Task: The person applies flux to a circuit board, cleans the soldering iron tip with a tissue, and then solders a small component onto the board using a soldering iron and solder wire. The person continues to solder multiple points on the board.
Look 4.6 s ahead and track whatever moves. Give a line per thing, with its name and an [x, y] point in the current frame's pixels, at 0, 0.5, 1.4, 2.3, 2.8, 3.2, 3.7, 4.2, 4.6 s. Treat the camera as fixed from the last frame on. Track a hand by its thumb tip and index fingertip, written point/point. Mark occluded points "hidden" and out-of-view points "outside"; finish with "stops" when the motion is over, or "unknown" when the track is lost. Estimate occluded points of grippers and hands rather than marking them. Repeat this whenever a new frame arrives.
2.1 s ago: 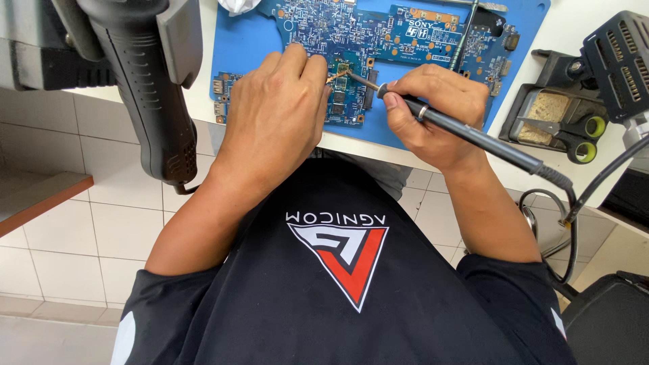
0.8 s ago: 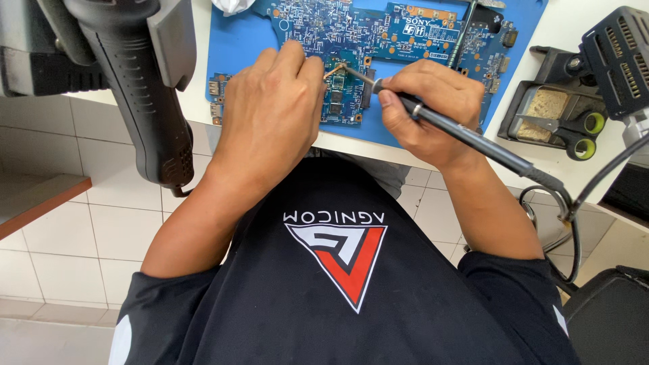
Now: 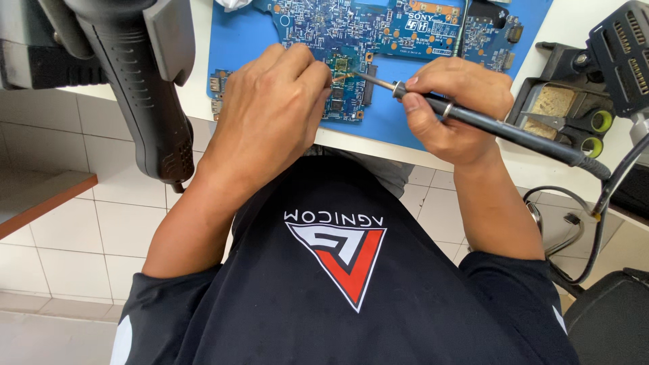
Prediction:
black soldering iron: [481, 122] [461, 124] [448, 132] [443, 135] [443, 134] [446, 132] [444, 132] [445, 134] [448, 129]
copper desoldering braid: [341, 77] [335, 79] [328, 77] [324, 77] [325, 82] stops
left hand: [326, 85]/[311, 91] [323, 77]/[305, 94] [314, 73]/[298, 89] [311, 74]/[294, 89] [311, 77]/[297, 95] [313, 81]/[297, 94] [314, 84]/[296, 97] [317, 87]/[299, 98] [310, 79]/[296, 96]
right hand: [407, 92]/[410, 87] [389, 97]/[393, 94] [378, 100]/[382, 97] [373, 104]/[376, 101] [374, 105]/[376, 101] [378, 103]/[380, 99] stops

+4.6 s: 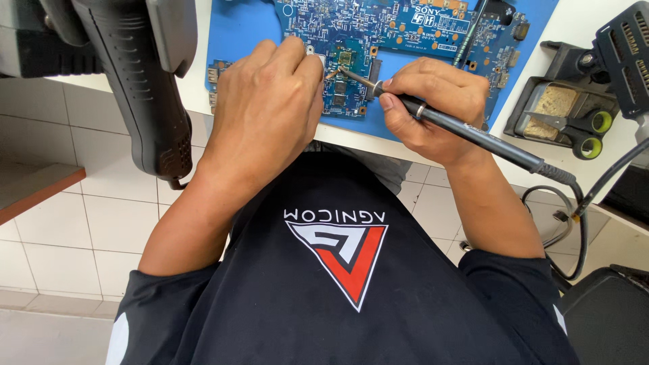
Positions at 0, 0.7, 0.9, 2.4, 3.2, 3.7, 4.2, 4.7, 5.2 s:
black soldering iron: [455, 126] [454, 127] [460, 124] [463, 125] [454, 127] [453, 129] [463, 113] [478, 114] [473, 113]
left hand: [314, 71]/[299, 89] [316, 76]/[300, 93] [313, 77]/[303, 92] [314, 55]/[302, 77] [319, 63]/[296, 80] [318, 64]/[295, 81] [317, 69]/[295, 80] [300, 71]/[300, 90] [297, 75]/[301, 89]
right hand: [384, 96]/[386, 90] [383, 95]/[385, 91] [392, 89]/[392, 90] [389, 94]/[395, 93] [380, 98]/[384, 93] [378, 101]/[380, 97] [386, 87]/[387, 85] [402, 85]/[404, 84] [396, 84]/[400, 84]

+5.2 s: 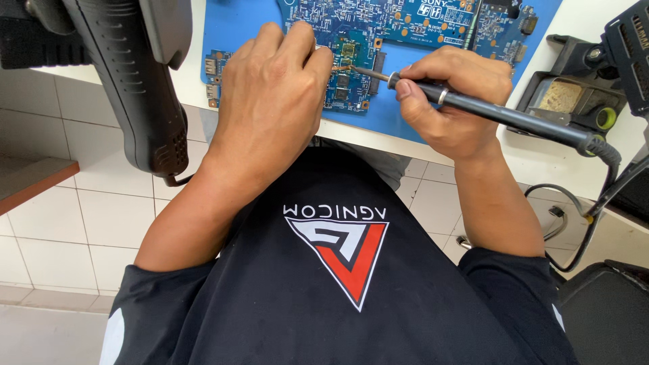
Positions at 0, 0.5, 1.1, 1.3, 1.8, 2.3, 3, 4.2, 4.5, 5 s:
black soldering iron: [481, 108] [476, 109] [460, 131] [460, 131] [457, 132] [452, 128] stops
right hand: [402, 79]/[405, 78] [399, 79]/[399, 79] [387, 94]/[394, 94] [387, 93]/[392, 92] [385, 95]/[388, 93] [380, 94]/[385, 91] [379, 92]/[384, 91] [386, 87]/[389, 88] [382, 93]/[386, 92] [381, 91]/[386, 90]

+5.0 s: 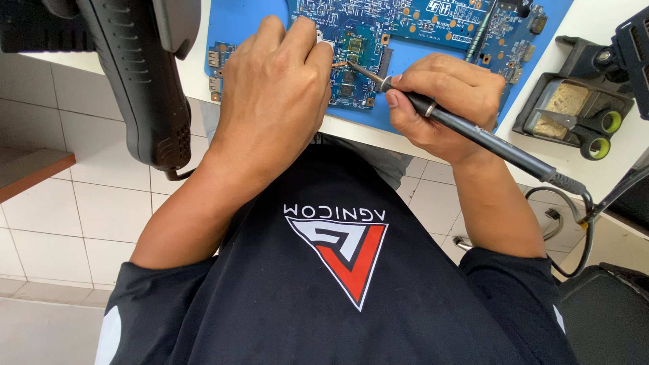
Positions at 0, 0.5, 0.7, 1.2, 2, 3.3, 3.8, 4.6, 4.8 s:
left hand: [311, 65]/[308, 75] [308, 62]/[306, 76] [311, 60]/[308, 76] [313, 68]/[309, 79] [312, 65]/[307, 81] [323, 60]/[311, 77] stops

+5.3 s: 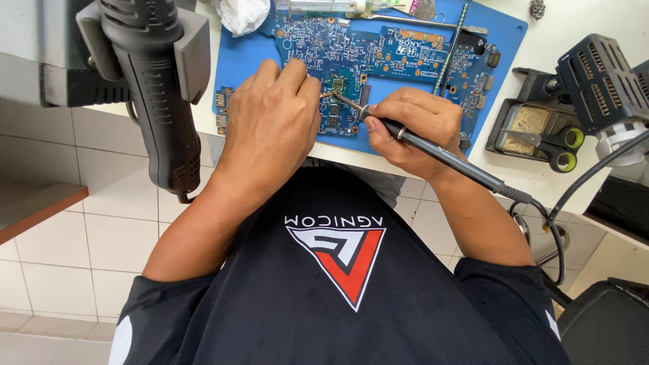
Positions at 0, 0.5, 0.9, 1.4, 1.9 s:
black soldering iron: [429, 148] [431, 149] [437, 149] [464, 139] [522, 151]
copper desoldering braid: [327, 94] [327, 100] [329, 101] [325, 100] [352, 99]
left hand: [308, 95]/[302, 107] [305, 100]/[301, 112] [305, 100]/[303, 111] [304, 93]/[297, 112] [337, 98]/[327, 104]
right hand: [368, 119]/[369, 115] [370, 119]/[371, 117] [376, 118]/[376, 118] [403, 108]/[402, 106] [474, 106]/[470, 101]

